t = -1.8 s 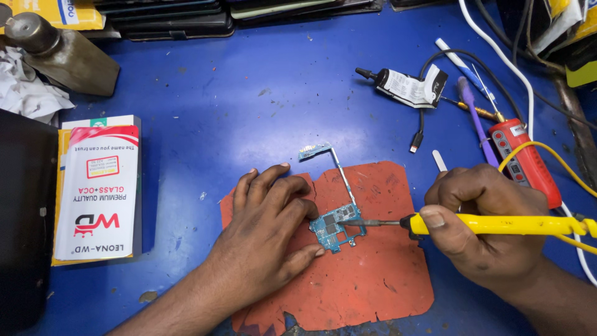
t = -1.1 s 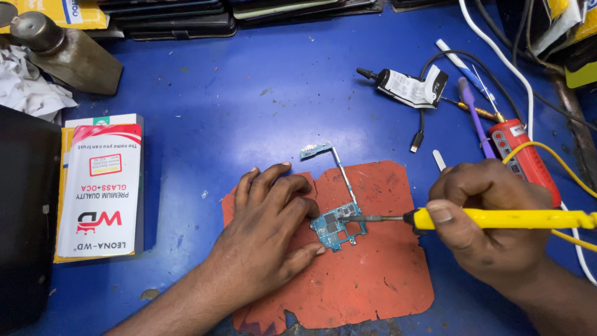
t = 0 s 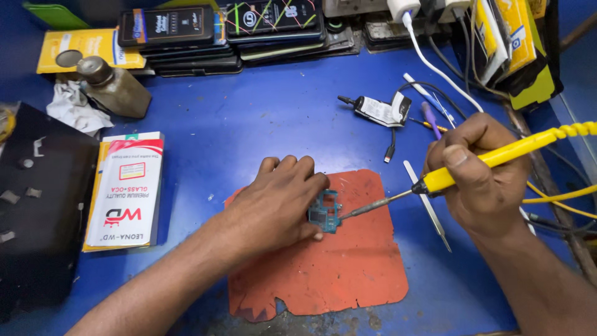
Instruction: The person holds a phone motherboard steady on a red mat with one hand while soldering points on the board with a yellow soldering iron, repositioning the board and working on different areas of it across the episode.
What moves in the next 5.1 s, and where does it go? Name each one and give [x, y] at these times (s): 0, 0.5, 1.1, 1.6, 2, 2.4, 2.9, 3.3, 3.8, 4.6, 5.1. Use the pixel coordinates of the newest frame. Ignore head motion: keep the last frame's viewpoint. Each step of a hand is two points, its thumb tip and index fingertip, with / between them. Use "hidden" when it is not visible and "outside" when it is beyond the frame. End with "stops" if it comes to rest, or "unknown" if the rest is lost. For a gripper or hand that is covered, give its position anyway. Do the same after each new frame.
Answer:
blue phone motherboard: [325, 210] [324, 187] [332, 216] [330, 219] stops
yellow soldering iron: [480, 163] [450, 162] [450, 228] [444, 229] [438, 241] [441, 235] [438, 233] [438, 232] [438, 231] [436, 226] [435, 226]
left hand: [317, 233]/[320, 194] [305, 193]/[310, 176] [314, 219]/[309, 213] [315, 229]/[319, 207] [317, 233]/[320, 212] [316, 236]/[320, 214] [311, 234]/[318, 213] [307, 232]/[320, 211] [305, 238]/[321, 212] stops
right hand: [454, 150]/[460, 165] [473, 155]/[443, 153] [460, 210]/[469, 231] [444, 218]/[460, 235] [437, 241]/[449, 243] [420, 234]/[432, 224] [405, 233]/[418, 224] [412, 230]/[424, 222] [412, 227]/[424, 222] [402, 223]/[416, 217] [401, 226]/[412, 218]

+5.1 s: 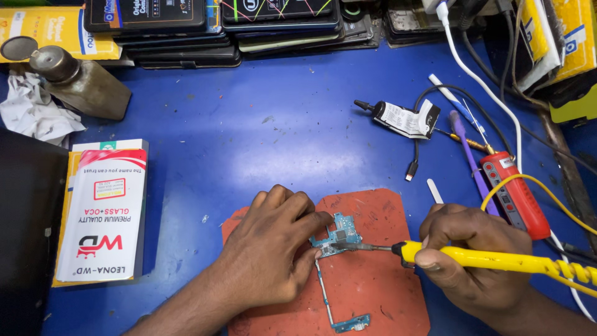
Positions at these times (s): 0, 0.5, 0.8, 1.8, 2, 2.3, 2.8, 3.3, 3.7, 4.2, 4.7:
right hand: [422, 255]/[433, 243] [425, 252]/[437, 242] [429, 248]/[442, 240] [428, 247]/[440, 238] [430, 247]/[443, 239] [430, 241]/[444, 237] [425, 243]/[443, 236] [422, 245]/[438, 236] [422, 245]/[438, 235] [424, 245]/[441, 237] [426, 242]/[442, 236]

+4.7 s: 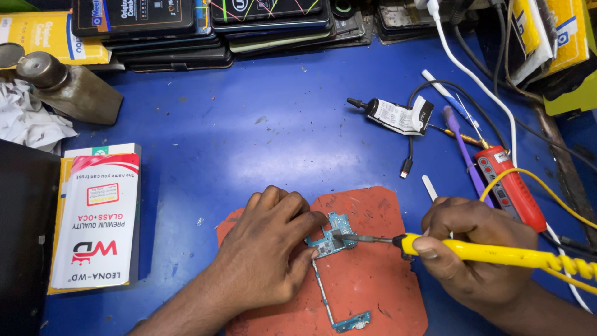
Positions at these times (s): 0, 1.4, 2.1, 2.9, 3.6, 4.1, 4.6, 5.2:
yellow soldering iron: [461, 249] [472, 238] [472, 240] [473, 239] [474, 234] stops
right hand: [423, 239]/[439, 232] [434, 217]/[448, 223] [434, 219]/[448, 224] [439, 220]/[450, 225] [437, 213]/[451, 221] [436, 214]/[451, 223] [434, 214]/[450, 221] [439, 212]/[452, 220]

